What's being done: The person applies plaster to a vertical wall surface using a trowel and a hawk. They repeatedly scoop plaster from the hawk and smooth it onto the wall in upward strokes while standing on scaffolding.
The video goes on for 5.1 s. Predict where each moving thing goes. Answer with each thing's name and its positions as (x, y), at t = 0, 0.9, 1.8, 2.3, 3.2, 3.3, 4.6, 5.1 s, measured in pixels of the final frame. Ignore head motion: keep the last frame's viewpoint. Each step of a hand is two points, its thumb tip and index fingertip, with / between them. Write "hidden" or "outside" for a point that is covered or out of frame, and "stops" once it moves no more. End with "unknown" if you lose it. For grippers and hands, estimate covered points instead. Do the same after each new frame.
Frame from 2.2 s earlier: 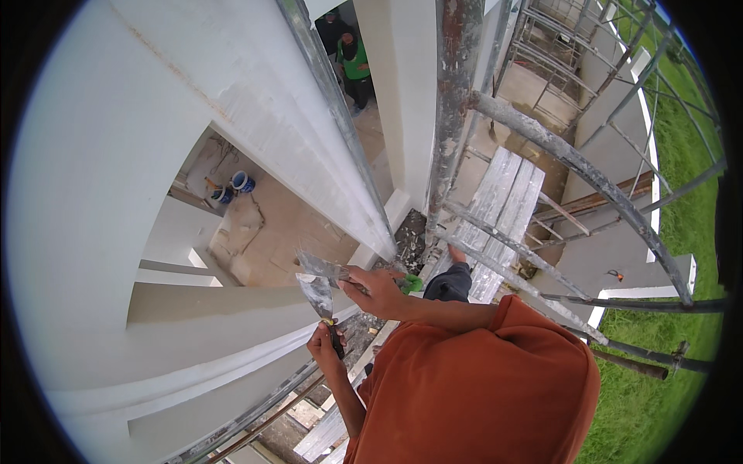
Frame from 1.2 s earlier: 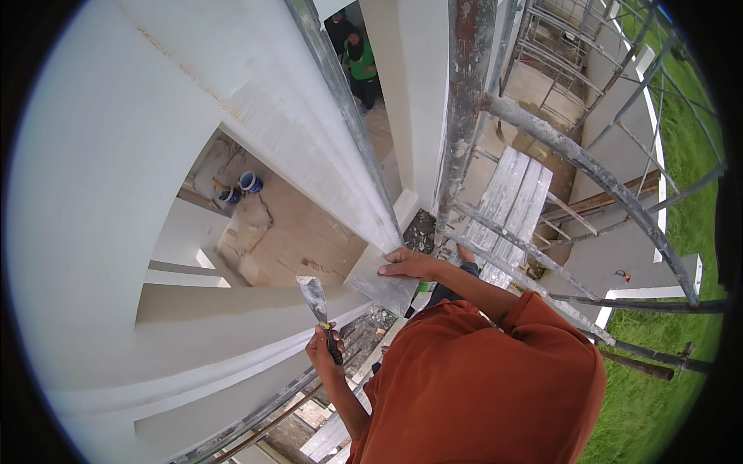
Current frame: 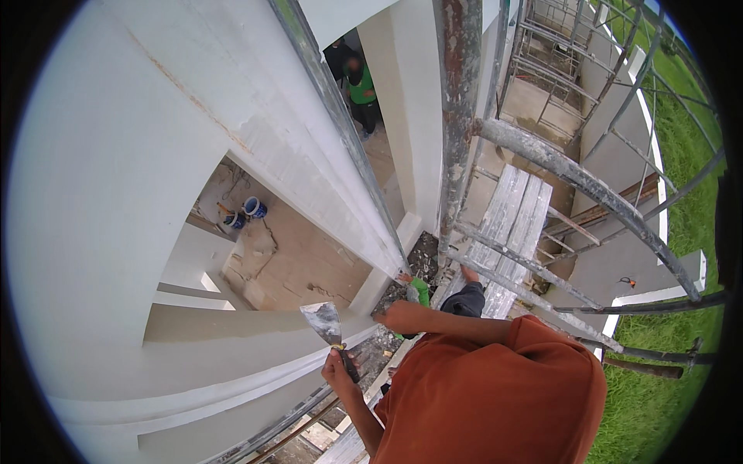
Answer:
putty knife with black and yellow handle: (332, 336) (345, 342) (349, 345) (345, 347) (334, 363) (333, 363) (313, 352) (322, 363)
flat rectangular steel scraper blade: (384, 316) (382, 327) (379, 341) (384, 340) (365, 342) (364, 342) (369, 337) (361, 330)
left hand: (333, 352)/(344, 349) (344, 356)/(357, 356) (350, 359)/(363, 361) (346, 362)/(358, 362) (339, 377)/(349, 372) (338, 377)/(348, 372) (319, 366)/(331, 364) (327, 378)/(338, 373)
right hand: (391, 325)/(384, 320) (386, 334)/(383, 329) (388, 343)/(387, 339) (394, 339)/(396, 335) (372, 338)/(375, 334) (372, 338)/(375, 334) (379, 332)/(393, 327) (369, 324)/(379, 325)

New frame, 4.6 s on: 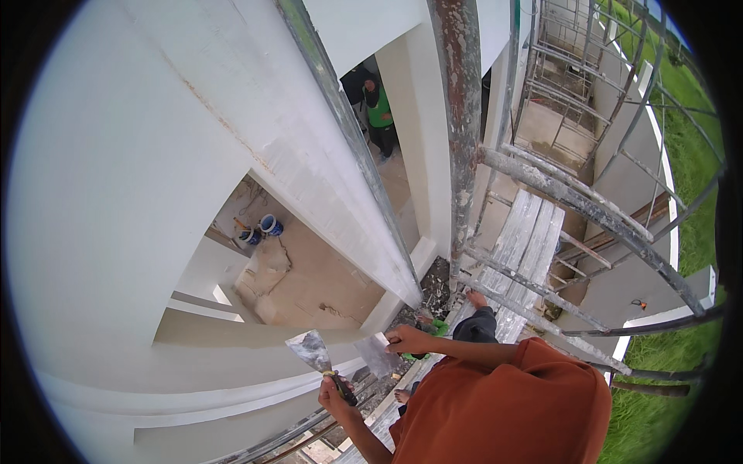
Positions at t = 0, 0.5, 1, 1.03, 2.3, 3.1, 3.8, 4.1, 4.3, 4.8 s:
putty knife with black and yellow handle: (322, 364) (330, 375) (323, 377) (324, 377) (333, 375) (331, 369) (328, 363) (326, 367) stops
flat rectangular steel scraper blade: (377, 354) (370, 346) (379, 349) (380, 348) (383, 347) (380, 346) (381, 338) (378, 338) (376, 340) (371, 342)
right hand: (388, 349)/(401, 345) (378, 341)/(388, 342) (386, 343)/(399, 343) (386, 342)/(399, 342) (391, 343)/(402, 344) (387, 341)/(393, 343) (391, 333)/(394, 336) (389, 333)/(396, 336) (387, 334)/(396, 337) (381, 335)/(391, 338)

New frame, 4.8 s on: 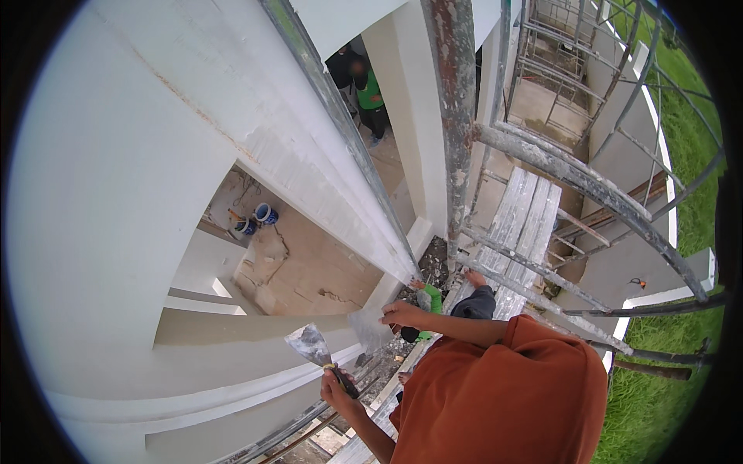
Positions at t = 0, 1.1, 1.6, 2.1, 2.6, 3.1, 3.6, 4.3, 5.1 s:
putty knife with black and yellow handle: (322, 357) (327, 357) (324, 356) (323, 358) (313, 356) (313, 354) (318, 348) (336, 354) (339, 349)
flat rectangular steel scraper blade: (370, 328) (373, 325) (372, 323) (368, 330) (363, 305) (352, 319) (362, 314) (349, 322) (344, 313)
left hand: (327, 372)/(337, 368) (331, 371)/(343, 369) (329, 370)/(339, 367) (328, 372)/(339, 369) (329, 369)/(326, 365) (328, 364)/(321, 362) (335, 364)/(326, 363) (340, 361)/(326, 354) (345, 348)/(330, 339)
right hand: (380, 321)/(390, 323) (382, 317)/(390, 320) (380, 316)/(382, 320) (377, 320)/(381, 323) (376, 305)/(369, 301) (364, 320)/(357, 315) (376, 318)/(366, 312) (361, 323)/(353, 318) (354, 315)/(348, 307)

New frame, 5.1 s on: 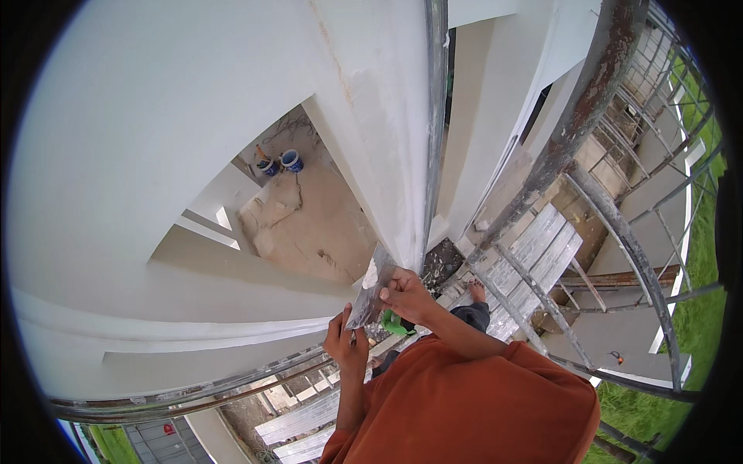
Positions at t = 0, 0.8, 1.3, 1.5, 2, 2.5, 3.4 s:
putty knife with black and yellow handle: (352, 321) (336, 301) (339, 309) (343, 309) (353, 332) (341, 316) (360, 326)
flat rectangular steel scraper blade: (373, 287) (382, 295) (421, 257) (400, 297) (368, 295) (393, 269) (368, 298)
left hand: (357, 321)/(347, 308) (346, 321)/(353, 317) (350, 329)/(339, 320) (355, 330)/(334, 320) (359, 338)/(347, 325) (353, 335)/(335, 325) (360, 335)/(356, 320)
right hand: (383, 292)/(378, 282) (393, 302)/(385, 300) (428, 264)/(422, 263) (411, 303)/(408, 299) (385, 303)/(381, 301) (407, 280)/(400, 276) (382, 310)/(373, 304)

